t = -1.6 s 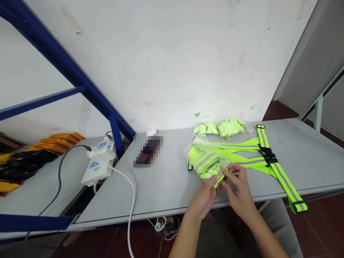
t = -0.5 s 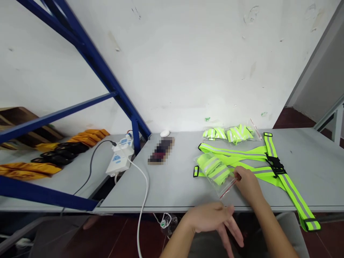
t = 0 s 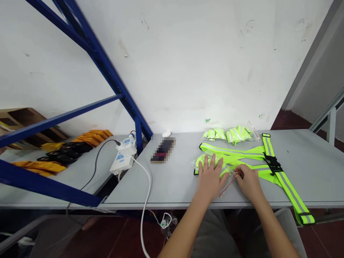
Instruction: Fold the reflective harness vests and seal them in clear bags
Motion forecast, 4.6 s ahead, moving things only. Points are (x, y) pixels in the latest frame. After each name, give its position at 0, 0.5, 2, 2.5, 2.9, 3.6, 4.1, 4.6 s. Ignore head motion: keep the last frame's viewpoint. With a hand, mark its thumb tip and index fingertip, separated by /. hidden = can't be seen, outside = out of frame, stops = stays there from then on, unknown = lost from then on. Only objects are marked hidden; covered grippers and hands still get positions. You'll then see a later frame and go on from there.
clear zip bag with folded reflective vest: (216, 169) (216, 167) (221, 166) (221, 161) (224, 160) (224, 163) (228, 164) (227, 164)
left hand: (228, 172)/(224, 158) (212, 166)/(210, 155) (215, 151)/(212, 147) (217, 150)/(214, 146) (219, 151)/(215, 146) (224, 152)/(216, 144) (220, 154)/(218, 154) (219, 155)/(218, 154)
right hand: (236, 173)/(235, 172) (226, 166)/(229, 171) (235, 150)/(236, 153) (234, 148)/(235, 151) (231, 148)/(232, 150) (230, 152)/(229, 152) (232, 153)/(233, 156) (235, 152)/(236, 156)

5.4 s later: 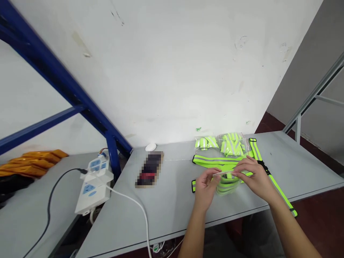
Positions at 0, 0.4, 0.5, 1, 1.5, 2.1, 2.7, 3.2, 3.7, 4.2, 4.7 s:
clear zip bag with folded reflective vest: (227, 183) (224, 183) (226, 181) (227, 184) (231, 182) (243, 175) (211, 177) (215, 138) (213, 140) (213, 140) (211, 143)
left hand: (221, 175)/(220, 174) (218, 172)/(218, 172) (218, 172)/(218, 171) (221, 174)/(220, 174) (229, 172)/(229, 175) (248, 166)/(247, 170) (201, 158)/(206, 169) (214, 135)/(211, 125) (221, 143)/(214, 131) (220, 145)/(214, 132) (219, 148)/(211, 135)
right hand: (233, 174)/(234, 175) (230, 173)/(231, 172) (230, 172)/(231, 174) (230, 172)/(230, 176) (236, 173)/(238, 177) (250, 171)/(252, 175) (218, 166)/(221, 171) (220, 137)/(224, 144) (218, 133)/(221, 141) (221, 130)/(221, 132) (216, 147)/(215, 137)

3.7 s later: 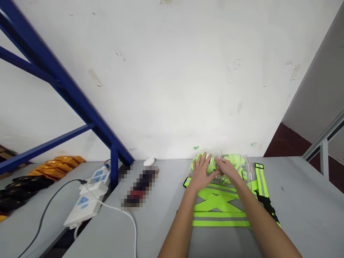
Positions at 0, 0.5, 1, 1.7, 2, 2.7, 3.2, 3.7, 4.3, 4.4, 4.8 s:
clear zip bag with folded reflective vest: (211, 164) (212, 162) (210, 165) (208, 156) (208, 160) (225, 160) (222, 159) stops
neon reflective harness vest with black buckle: (231, 202) (231, 202) (231, 202) (231, 202) (231, 202) (231, 202) (232, 210) (253, 208) (251, 199) (249, 199) (248, 200)
left hand: (218, 171)/(212, 154) (219, 170)/(213, 154) (217, 173)/(210, 157) (201, 157)/(202, 149) (198, 157)/(195, 147) (227, 166)/(224, 151) (255, 223)/(254, 204) (292, 255)/(298, 249) (267, 201)/(268, 198) (271, 204)/(272, 201) (277, 216)/(287, 215)
right hand: (215, 158)/(218, 167) (221, 153)/(222, 154) (213, 172)/(215, 159) (230, 170)/(230, 156) (218, 168)/(217, 152) (241, 190)/(237, 175) (265, 221)/(259, 203) (290, 204)/(278, 194) (283, 212)/(278, 196) (282, 215)/(276, 196) (285, 207)/(277, 197)

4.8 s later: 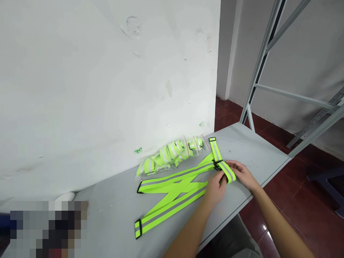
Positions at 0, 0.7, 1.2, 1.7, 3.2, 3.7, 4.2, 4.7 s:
neon reflective harness vest with black buckle: (192, 183) (190, 185) (201, 191) (205, 193) (205, 193) (204, 195) (206, 194) (197, 189)
left hand: (227, 177)/(233, 172) (219, 173)/(225, 171) (219, 173)/(225, 169) (219, 169)/(223, 167) (213, 168)/(219, 161) (215, 171)/(222, 166) (219, 173)/(225, 162) (230, 186)/(229, 169)
right hand: (230, 167)/(226, 162) (224, 173)/(228, 174) (229, 169)/(229, 173) (224, 173)/(225, 168) (228, 171)/(225, 168) (227, 170)/(227, 171) (227, 169)/(230, 166) (232, 177)/(234, 171)

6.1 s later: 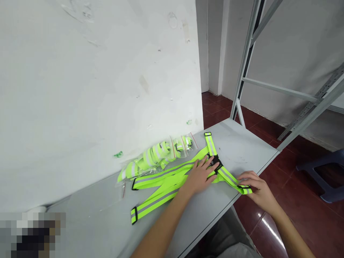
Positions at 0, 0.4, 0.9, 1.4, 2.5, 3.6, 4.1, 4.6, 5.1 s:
neon reflective harness vest with black buckle: (185, 179) (185, 189) (191, 191) (186, 191) (178, 187) (177, 187) (175, 192) (177, 198) (165, 214)
left hand: (216, 176)/(220, 163) (218, 186)/(223, 184) (195, 187)/(192, 173) (231, 196)/(229, 179) (212, 171)/(217, 167) (217, 164)/(212, 159) (210, 181)/(204, 166) (173, 205)/(165, 189) outside/(187, 226)
right hand: (240, 188)/(238, 186) (217, 167)/(222, 170) (216, 167)/(221, 157) (216, 162)/(218, 150) (221, 180)/(216, 181) (220, 188)/(218, 191) (214, 202)/(208, 181) (204, 212)/(204, 190) (199, 235)/(191, 217)

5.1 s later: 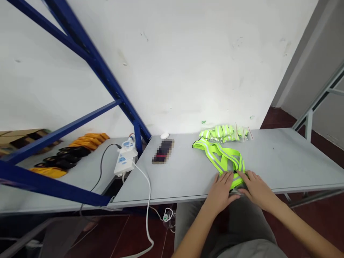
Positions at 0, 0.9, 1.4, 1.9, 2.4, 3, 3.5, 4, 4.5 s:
neon reflective harness vest with black buckle: (223, 161) (217, 162) (219, 161) (221, 158) (221, 162) (218, 162) (212, 164) (209, 167) (211, 163)
left hand: (240, 196)/(236, 174) (225, 189)/(224, 182) (227, 197)/(226, 177) (225, 180)/(225, 173) (224, 180)/(219, 171) (217, 175)/(215, 170) (216, 178)/(216, 179) (211, 176)/(207, 168) (217, 186)/(214, 175)
right hand: (241, 186)/(238, 173) (231, 187)/(229, 178) (232, 180)/(230, 173) (231, 176)/(229, 170) (229, 176)/(231, 176) (228, 188)/(226, 176) (223, 170)/(221, 170) (217, 189)/(217, 167) (218, 179)/(218, 178)

